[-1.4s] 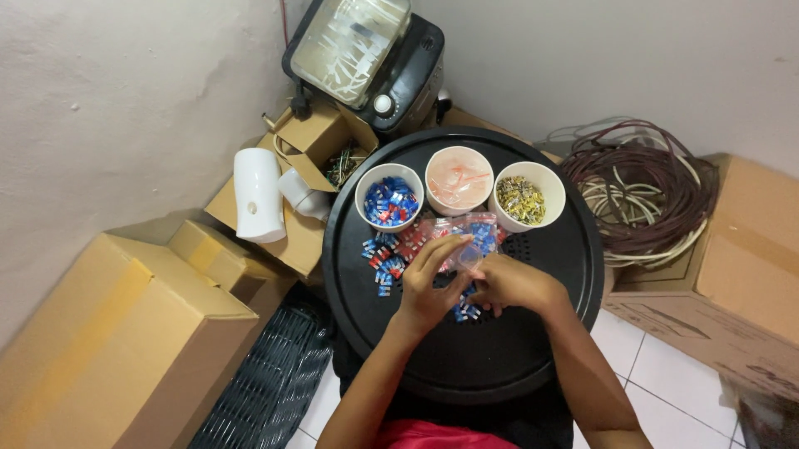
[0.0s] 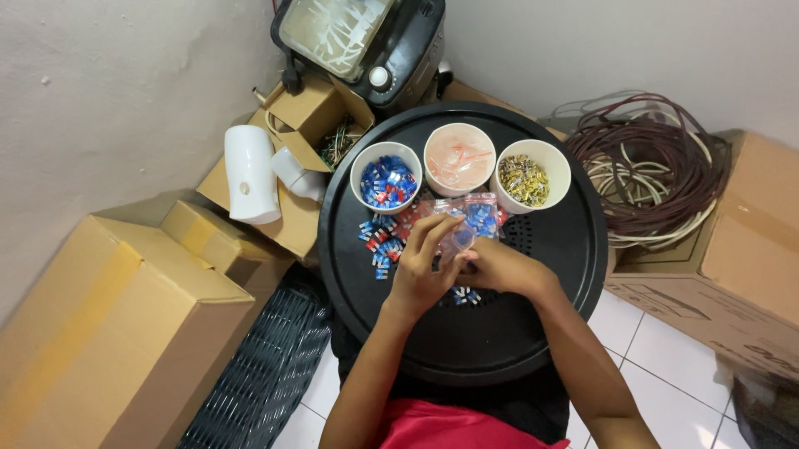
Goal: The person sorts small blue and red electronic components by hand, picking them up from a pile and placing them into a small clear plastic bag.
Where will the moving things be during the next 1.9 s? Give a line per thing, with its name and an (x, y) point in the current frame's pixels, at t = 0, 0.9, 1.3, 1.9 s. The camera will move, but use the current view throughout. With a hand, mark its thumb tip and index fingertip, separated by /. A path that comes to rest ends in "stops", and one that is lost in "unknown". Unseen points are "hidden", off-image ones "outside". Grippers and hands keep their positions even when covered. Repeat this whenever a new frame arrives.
left hand: (472, 249)/(461, 218) (464, 242)/(444, 214) (480, 254)/(464, 226) (479, 257)/(463, 228)
right hand: (439, 277)/(463, 271) (468, 237)/(462, 226) (477, 240)/(472, 227) (493, 252)/(491, 240)

